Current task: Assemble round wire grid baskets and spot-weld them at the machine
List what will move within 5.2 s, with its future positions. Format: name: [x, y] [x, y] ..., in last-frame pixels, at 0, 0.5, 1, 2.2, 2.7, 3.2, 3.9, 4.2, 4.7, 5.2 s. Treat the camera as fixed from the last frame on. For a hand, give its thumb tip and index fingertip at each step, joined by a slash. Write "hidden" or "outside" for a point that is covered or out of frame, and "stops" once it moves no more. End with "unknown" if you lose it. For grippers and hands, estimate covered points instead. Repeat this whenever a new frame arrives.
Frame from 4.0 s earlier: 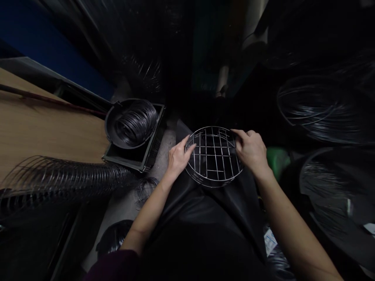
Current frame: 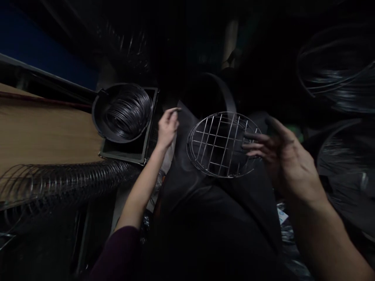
thin wire ring: [205, 109] [225, 145] [224, 146] [223, 147] [225, 146] [227, 148] [226, 148] [226, 146] [223, 148] hidden
left hand: [175, 110]/[177, 109] [208, 117]/[208, 115] [205, 116]/[205, 113] [209, 123]/[212, 118] [209, 120]/[212, 117] [206, 124]/[209, 117] [212, 121]/[215, 116] [212, 123]/[215, 117] [211, 122]/[215, 117] [212, 122]/[217, 114]
right hand: [281, 141]/[266, 117] [261, 144]/[260, 136] [255, 154]/[252, 144] [237, 179]/[248, 164] [216, 173]/[246, 162] [264, 158]/[264, 147] [254, 163]/[258, 148] [247, 174]/[256, 161] [222, 181]/[253, 160] [245, 175]/[263, 155]

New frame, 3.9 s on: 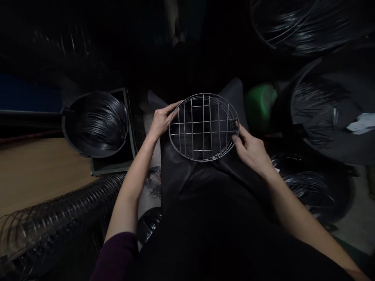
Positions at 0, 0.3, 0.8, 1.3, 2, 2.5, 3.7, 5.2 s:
round wire grid basket: [204, 127] [206, 124] [203, 127] [198, 128] [212, 114] [207, 117] [189, 90] [179, 56]
short wire rod: hidden hidden hidden hidden hidden [307, 101] [185, 87] [180, 49]
left hand: [180, 109]/[184, 101] [181, 110]/[184, 102] [180, 109]/[184, 102] [180, 109]/[183, 100] [183, 122]/[200, 112] [194, 135]/[186, 98] [175, 114]/[169, 78] [173, 76]/[157, 24]
right hand: [232, 135]/[233, 120] [228, 148]/[235, 133] [209, 162]/[231, 133] [227, 149]/[238, 126] [309, 100]/[314, 98] [305, 89]/[313, 91] [191, 106]/[182, 102] [187, 66]/[179, 62]

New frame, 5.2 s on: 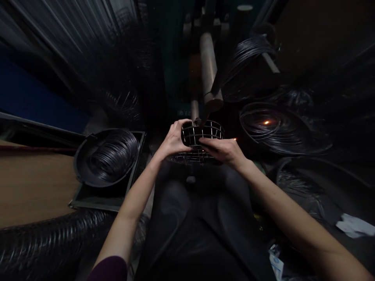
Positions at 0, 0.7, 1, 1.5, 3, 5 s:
round wire grid basket: [200, 140] [196, 129] [194, 130] [193, 144] [199, 141] hidden
short wire rod: [201, 134] [201, 124] hidden hidden hidden hidden
left hand: [192, 146]/[191, 121] [193, 133]/[189, 102] [183, 140]/[171, 114] [184, 156]/[171, 128] [196, 149]/[195, 130] unknown
right hand: [204, 144]/[198, 139] [204, 125]/[210, 125] [244, 144]/[233, 147] [239, 206]/[233, 205] [205, 147]/[199, 139] [286, 192]/[287, 191]

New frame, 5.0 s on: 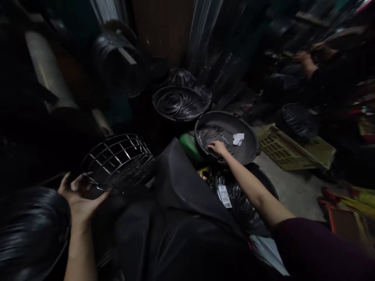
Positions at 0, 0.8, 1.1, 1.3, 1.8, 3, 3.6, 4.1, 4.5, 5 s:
round wire grid basket: hidden [140, 169] [132, 164] [135, 160] [127, 168] [113, 156] [109, 152] [105, 146] [109, 144] [113, 168]
short wire rod: hidden hidden [208, 139] [175, 149] [126, 166] [110, 149] hidden hidden hidden hidden
short wire rod: hidden hidden hidden hidden hidden hidden hidden hidden [171, 169] [126, 170]
right hand: [207, 147]/[208, 146] [204, 143]/[204, 142] [201, 136]/[204, 135] [176, 149]/[177, 148] [136, 173]/[128, 170] [119, 157]/[114, 154] [118, 146]/[122, 143] [117, 134]/[120, 133] [169, 168]/[174, 172] [131, 175]/[133, 169]

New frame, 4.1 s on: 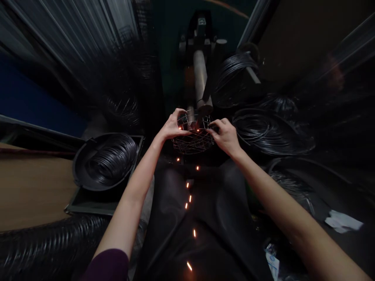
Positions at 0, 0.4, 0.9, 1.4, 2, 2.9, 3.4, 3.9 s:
round wire grid basket: [193, 133] [192, 132] [193, 152] [197, 149] [198, 145] [196, 144] [193, 136] [194, 135]
short wire rod: hidden [235, 185] [204, 159] [196, 146] [197, 140] hidden hidden hidden
left hand: [190, 135]/[185, 113] [178, 146]/[162, 124] [186, 161]/[183, 137] [191, 158]/[191, 138] [192, 153]/[190, 135] [190, 147]/[189, 130] [189, 137]/[186, 119] [189, 134]/[184, 115]
right hand: [209, 128]/[210, 128] [235, 183]/[233, 189] [210, 166]/[207, 162] [203, 157]/[196, 152] [206, 152]/[197, 145] [205, 144]/[200, 141] [203, 134]/[202, 132] [208, 131]/[207, 129]

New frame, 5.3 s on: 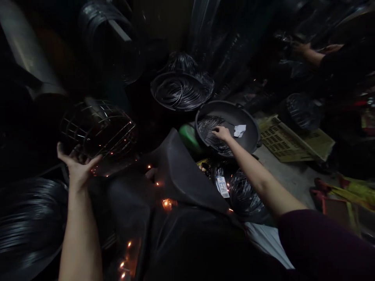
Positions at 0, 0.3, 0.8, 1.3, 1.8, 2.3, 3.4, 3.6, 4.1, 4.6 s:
round wire grid basket: [98, 131] [101, 132] [134, 163] [138, 162] [133, 162] [119, 160] [111, 149] [112, 150] [111, 148] [107, 145]
short wire rod: hidden hidden hidden hidden [145, 167] [115, 157] [107, 140] [107, 141] hidden hidden
left hand: [106, 159]/[62, 144] [103, 161]/[58, 150] [132, 184]/[110, 158] [138, 184]/[123, 161] [133, 179]/[119, 158] [117, 179]/[105, 158] [109, 162]/[96, 140] [107, 162]/[93, 141] [105, 161]/[91, 142] [100, 155]/[86, 138]

